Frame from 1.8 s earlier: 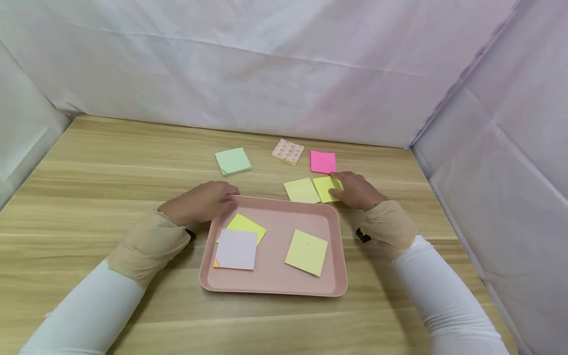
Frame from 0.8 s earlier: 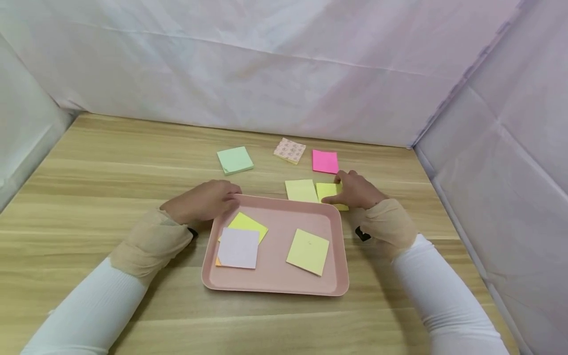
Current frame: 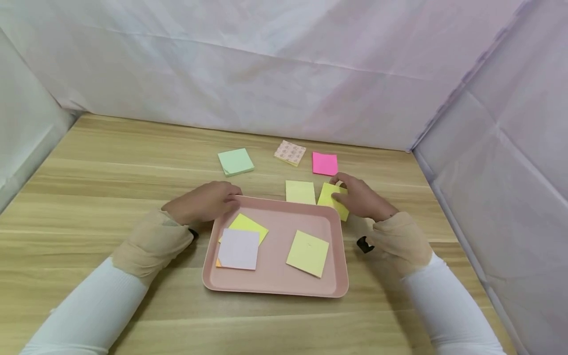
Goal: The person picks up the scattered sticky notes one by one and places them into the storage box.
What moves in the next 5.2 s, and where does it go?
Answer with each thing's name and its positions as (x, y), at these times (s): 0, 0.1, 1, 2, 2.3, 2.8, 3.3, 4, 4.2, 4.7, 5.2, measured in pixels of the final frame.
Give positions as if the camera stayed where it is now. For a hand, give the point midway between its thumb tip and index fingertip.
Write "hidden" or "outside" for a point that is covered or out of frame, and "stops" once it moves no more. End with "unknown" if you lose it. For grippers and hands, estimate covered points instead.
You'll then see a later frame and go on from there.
bright yellow sticky note pad: (334, 201) (334, 195) (322, 190) (306, 230) (306, 234) (310, 246) stops
right hand: (332, 190) (335, 183) (324, 180) (301, 220) (301, 224) (303, 233) (306, 223) (316, 194) (314, 192) (311, 192) (309, 195)

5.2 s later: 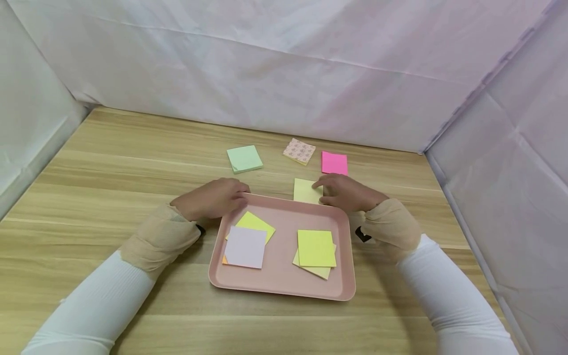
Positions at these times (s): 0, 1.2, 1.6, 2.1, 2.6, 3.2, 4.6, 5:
pale yellow sticky note pad: (308, 191) (308, 192) (310, 192) (311, 192) (311, 190) (310, 197) (294, 245) (289, 255)
right hand: (317, 196) (312, 194) (317, 186) (318, 182) (320, 181) (313, 195) (295, 232) (295, 236)

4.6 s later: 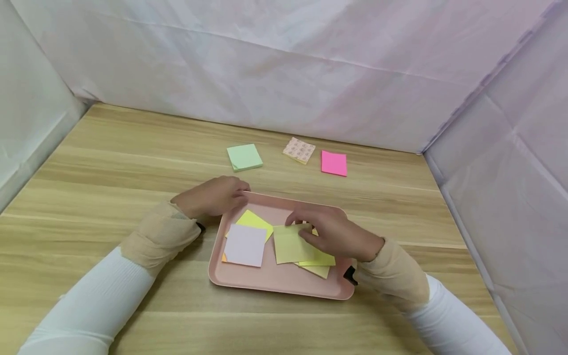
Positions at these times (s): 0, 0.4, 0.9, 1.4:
right hand: (295, 230) (295, 235) (302, 229) (304, 211)

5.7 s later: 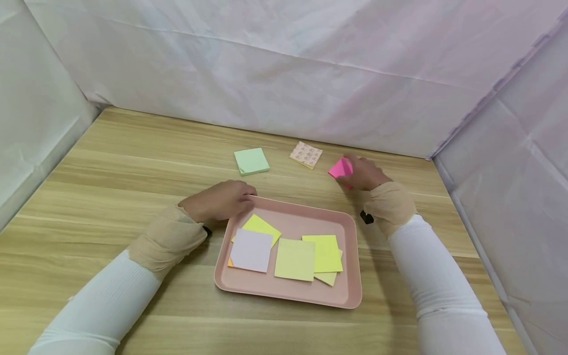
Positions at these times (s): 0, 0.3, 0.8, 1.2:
hot pink sticky note pad: (343, 173) (344, 177) (344, 183) (349, 183)
right hand: (342, 166) (344, 170) (349, 172) (356, 169)

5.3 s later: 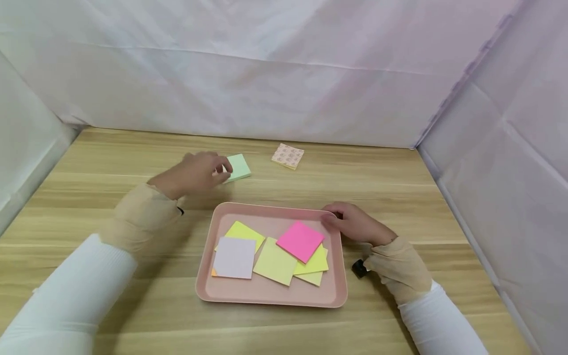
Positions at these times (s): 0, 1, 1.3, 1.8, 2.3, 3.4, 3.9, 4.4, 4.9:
mint green sticky note pad: (234, 168) (234, 168) (234, 168) (233, 167) (235, 169) (232, 170) (228, 169) (238, 184) (243, 219)
left hand: (228, 175) (215, 158) (216, 163) (221, 163) (226, 168) (220, 162) (216, 160) (225, 174) (234, 206)

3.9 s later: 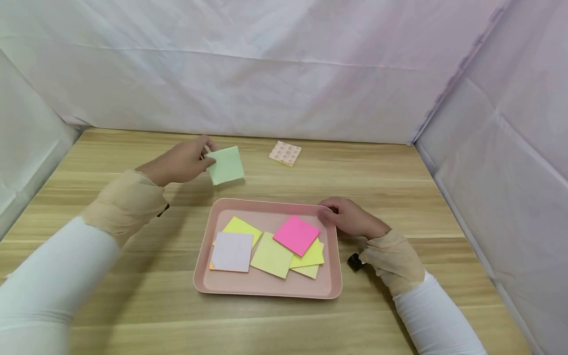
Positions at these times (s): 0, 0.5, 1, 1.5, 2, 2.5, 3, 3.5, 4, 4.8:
mint green sticky note pad: (225, 166) (234, 181) (240, 214) (240, 225) (242, 231) stops
left hand: (213, 157) (222, 171) (230, 201) (233, 213) (236, 222) (236, 224) (239, 216) (238, 171) (231, 157) (221, 158)

